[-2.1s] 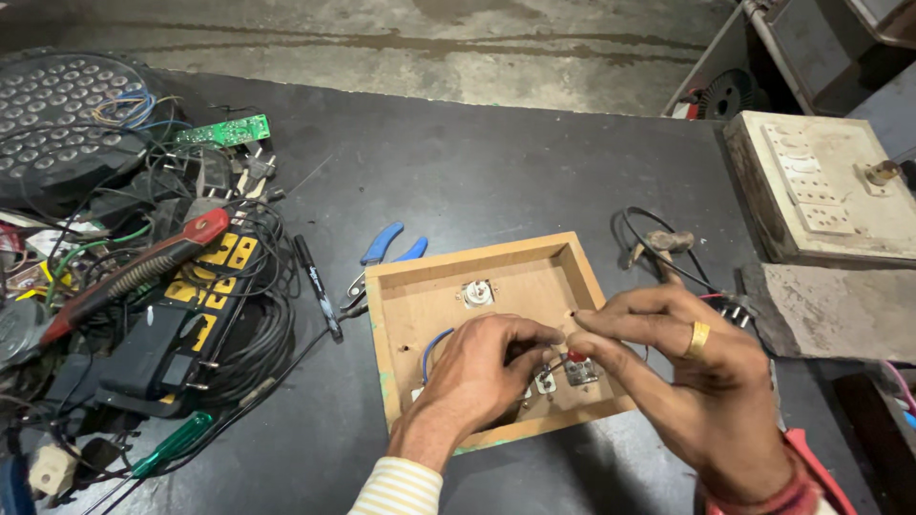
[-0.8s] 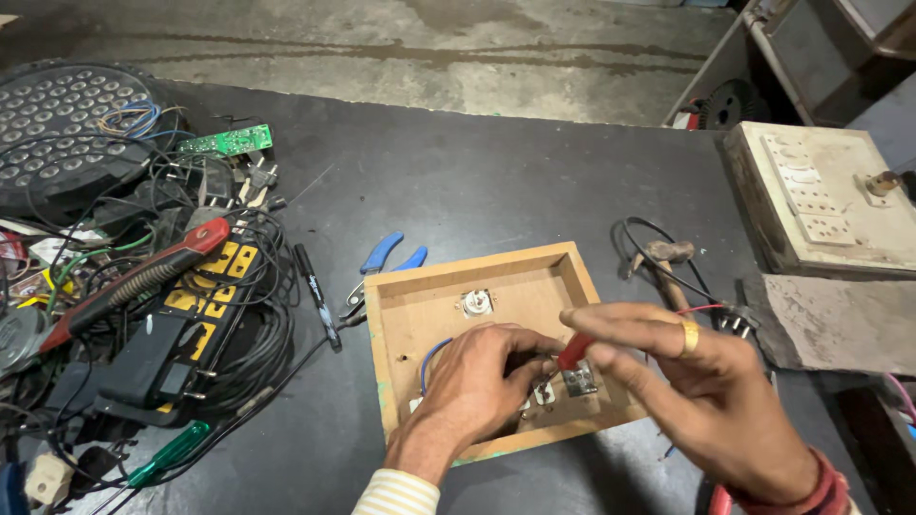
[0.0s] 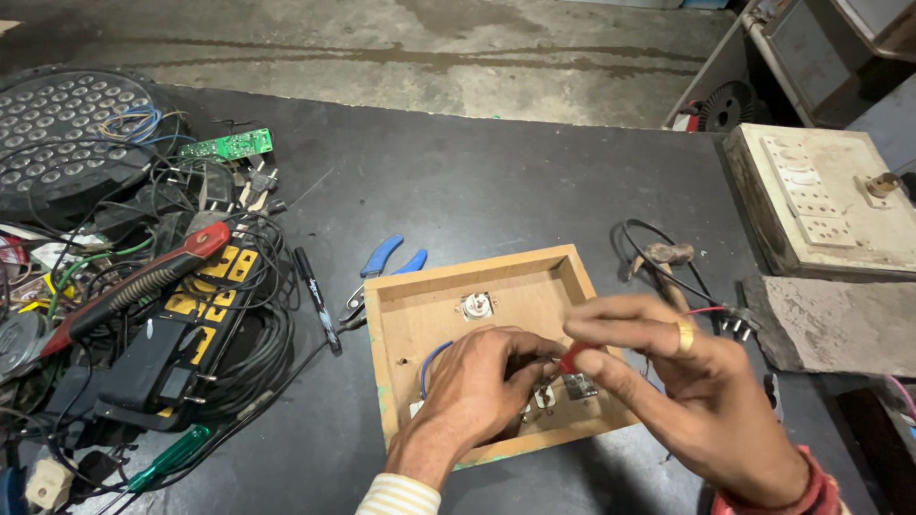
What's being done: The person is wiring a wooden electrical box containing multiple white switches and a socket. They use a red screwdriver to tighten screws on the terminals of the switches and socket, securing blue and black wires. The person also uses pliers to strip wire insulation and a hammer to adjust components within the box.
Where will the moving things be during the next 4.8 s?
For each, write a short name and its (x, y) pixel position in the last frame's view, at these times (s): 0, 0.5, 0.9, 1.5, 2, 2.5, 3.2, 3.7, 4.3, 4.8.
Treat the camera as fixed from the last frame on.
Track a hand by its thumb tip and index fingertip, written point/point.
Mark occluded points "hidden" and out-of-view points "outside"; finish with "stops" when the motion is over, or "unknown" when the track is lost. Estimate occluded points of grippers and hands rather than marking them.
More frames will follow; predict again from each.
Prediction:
wooden switch box: (497, 356) (497, 356) (497, 356) (497, 356) (509, 362) (563, 275) (506, 340) (529, 350) stops
red screwdriver: (570, 359) (677, 329) (614, 360) (738, 336) (663, 351) (731, 323) (691, 331) (698, 321) (567, 350) (552, 359)
short blue wire: hidden (560, 351) (561, 361) (662, 331) hidden hidden hidden hidden hidden hidden
left hand: (549, 370)/(552, 351) (544, 370)/(535, 341) (548, 373)/(536, 330) (544, 403)/(556, 349) (424, 277)/(384, 254) (402, 284)/(363, 216) (382, 269)/(380, 269) (439, 285)/(401, 262) (491, 419)/(492, 382) (491, 388)/(500, 373)
right hand: (603, 366)/(582, 327) (630, 310)/(618, 287) (569, 361)/(571, 351) (684, 332)/(694, 339) (603, 344)/(617, 328) (655, 329)/(675, 279) (634, 329)/(627, 304) (650, 312)/(651, 303) (568, 343)/(576, 310) (550, 357)/(560, 322)

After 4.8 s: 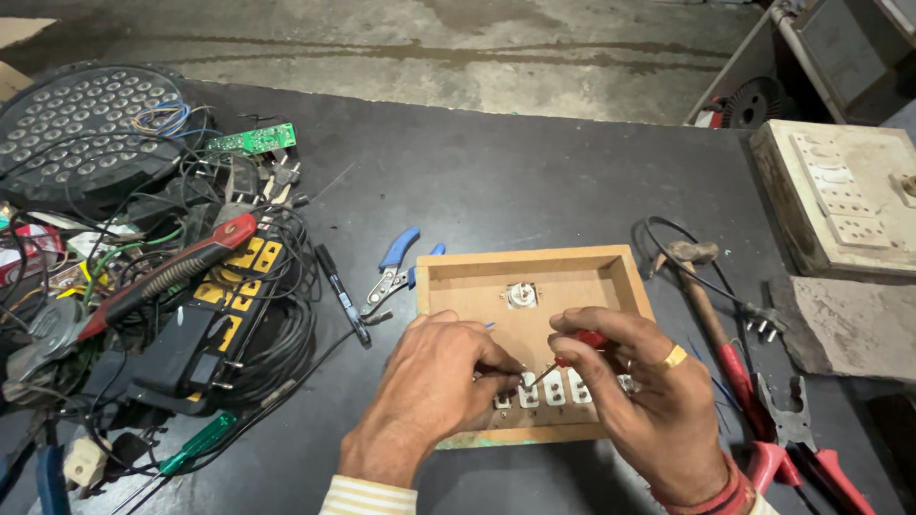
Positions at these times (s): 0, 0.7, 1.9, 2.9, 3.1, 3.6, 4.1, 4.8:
red screwdriver: (567, 355) (561, 353) hidden hidden hidden (545, 349) (539, 372) (548, 365)
right hand: (565, 353)/(575, 318) (544, 363)/(554, 329) (575, 354)/(553, 353) (542, 357)/(509, 354) (556, 350)/(540, 343) (564, 310)/(526, 305) (556, 369)/(540, 336) (584, 379)/(558, 348)

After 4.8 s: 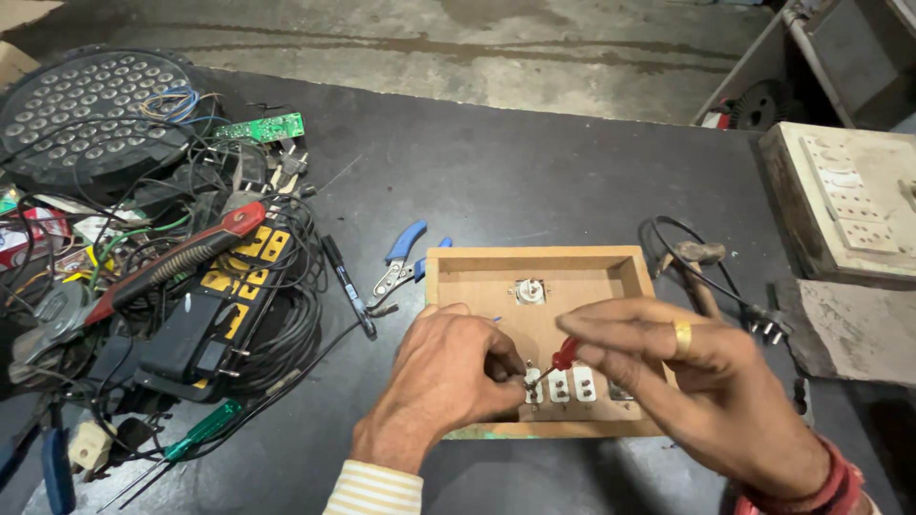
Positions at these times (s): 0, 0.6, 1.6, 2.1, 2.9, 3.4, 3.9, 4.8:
red screwdriver: (563, 358) (554, 362) (559, 345) (607, 346) (673, 347) (840, 340) (750, 343) (547, 383)
long blue wire: (495, 319) (495, 319) (495, 319) (495, 319) (495, 319) (495, 319) (494, 330) (528, 319)
short blue wire: hidden hidden hidden (516, 378) (668, 342) (743, 324) hidden hidden
left hand: (512, 384)/(512, 370) (516, 396)/(506, 376) (518, 399)/(504, 377) (512, 387)/(514, 378) (533, 365)/(524, 355) (496, 336)/(476, 301) (483, 348)/(478, 328) (507, 334)/(491, 343)
right hand: (599, 373)/(573, 341) (590, 373)/(560, 339) (601, 349)/(567, 306) (618, 351)/(637, 310) (609, 344)/(600, 328) (767, 335)/(771, 336) (684, 346)/(712, 353) (508, 387)/(513, 380)

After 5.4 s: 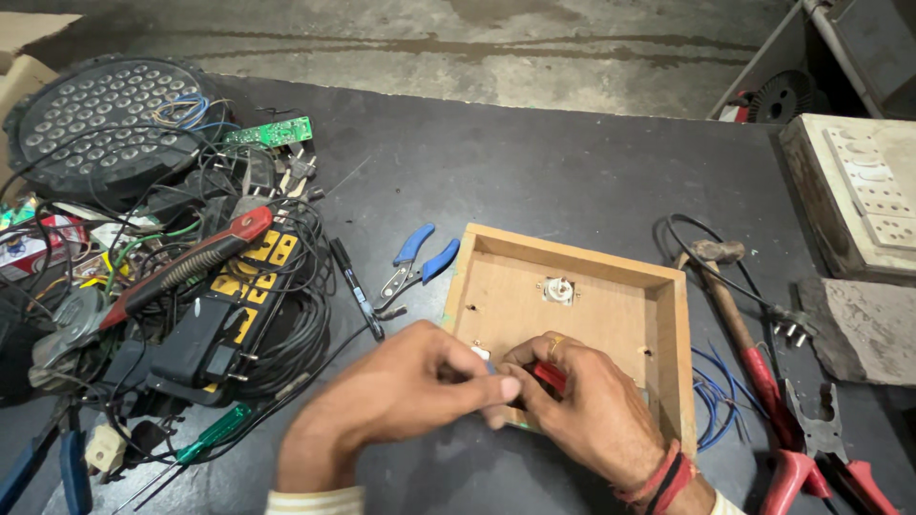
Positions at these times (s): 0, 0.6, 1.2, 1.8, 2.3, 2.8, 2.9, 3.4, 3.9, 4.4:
red screwdriver: (548, 376) (574, 380) (594, 369) (598, 357) (585, 348) (578, 357) (558, 370) (540, 368) (568, 362) (572, 377)
long blue wire: (491, 368) (499, 398) (518, 387) (517, 377) (554, 340) (472, 340) (472, 334) (484, 363) (513, 384) (547, 428)
left hand: (508, 393)/(491, 421) (488, 367)/(487, 358) (496, 374)/(503, 355) (479, 364)/(480, 335) (507, 387)/(500, 361) (498, 341)/(495, 339) (493, 341)/(487, 340) (515, 381)/(516, 381) (493, 361)/(506, 349) (494, 359)/(492, 341)
right hand: (511, 377)/(513, 363) (522, 382)/(510, 389) (536, 385)/(536, 381) (550, 379)/(548, 375) (527, 347)/(529, 335) (525, 364)/(518, 346) (503, 386)/(510, 362) (507, 367)/(510, 349) (528, 375)/(515, 363) (506, 407)/(531, 406)

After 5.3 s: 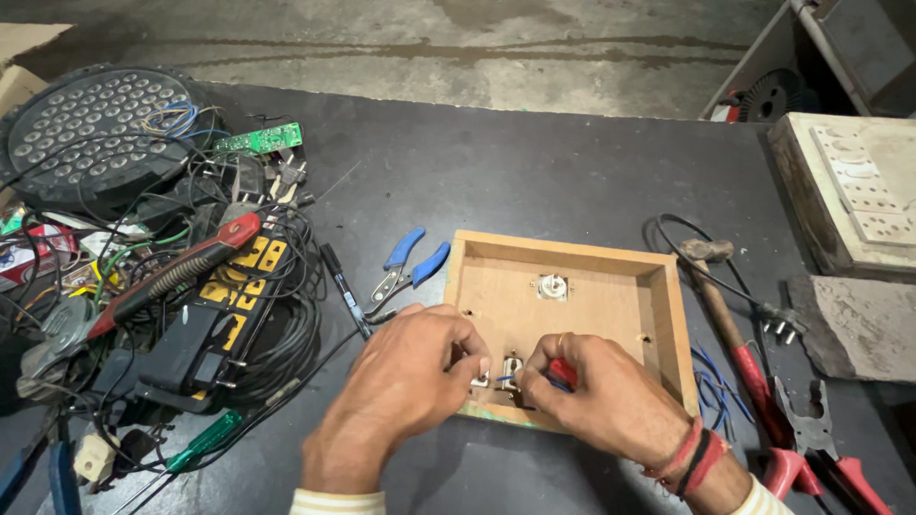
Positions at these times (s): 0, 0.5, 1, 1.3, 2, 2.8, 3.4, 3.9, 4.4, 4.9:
red screwdriver: (561, 372) (544, 363) (558, 362) (550, 369) (544, 376) (544, 372) (540, 372) (546, 373) (541, 373) (588, 339)
long blue wire: (508, 379) (536, 364) (517, 338) (506, 323) (496, 334) (502, 394) (494, 352) (474, 333) (546, 331) (494, 261)
left hand: (483, 367)/(474, 363) (488, 394)/(481, 381) (489, 378)/(494, 349) (482, 351)/(477, 341) (477, 368)/(474, 351) (465, 373)/(477, 344) (479, 365)/(477, 339) (454, 347)/(453, 327) (511, 352)/(523, 326) (504, 319)/(494, 280)
right hand: (521, 380)/(537, 383) (500, 357)/(510, 370) (513, 355)/(508, 373) (507, 389)/(500, 379) (504, 385)/(507, 376) (495, 383)/(498, 370) (487, 394)/(516, 389) (497, 388)/(498, 379) (493, 384)/(509, 378) (534, 337)/(528, 335)

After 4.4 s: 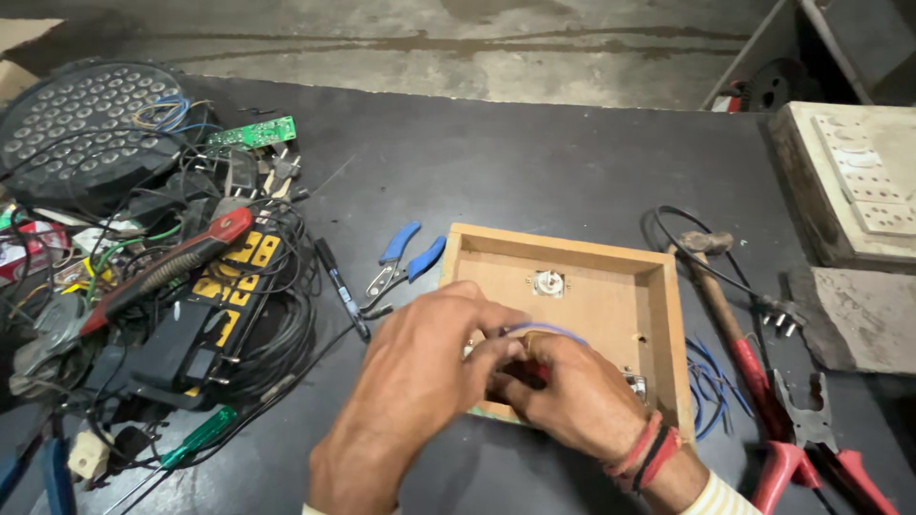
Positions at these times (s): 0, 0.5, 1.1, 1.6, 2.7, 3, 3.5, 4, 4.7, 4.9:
red screwdriver: (537, 370) (584, 336) (896, 305) (819, 321) (503, 384) (502, 383) (573, 335) (677, 315) (538, 370) (532, 371)
long blue wire: (541, 328) (488, 257) (761, 316) hidden hidden hidden hidden hidden hidden hidden
left hand: (505, 349)/(517, 323) (498, 316)/(488, 276) (466, 302)/(438, 268) (455, 346)/(429, 301) (448, 351)/(419, 314) (450, 354)/(421, 321) (446, 349)/(419, 316) stops
right hand: (488, 382)/(504, 375) (529, 334)/(524, 331) (810, 306)/(812, 309) (736, 325)/(756, 328) (460, 408)/(463, 396) (461, 409)/(462, 398) (522, 337)/(525, 318) (617, 326)/(611, 309) (508, 383)/(515, 365) (501, 381)/(517, 366)

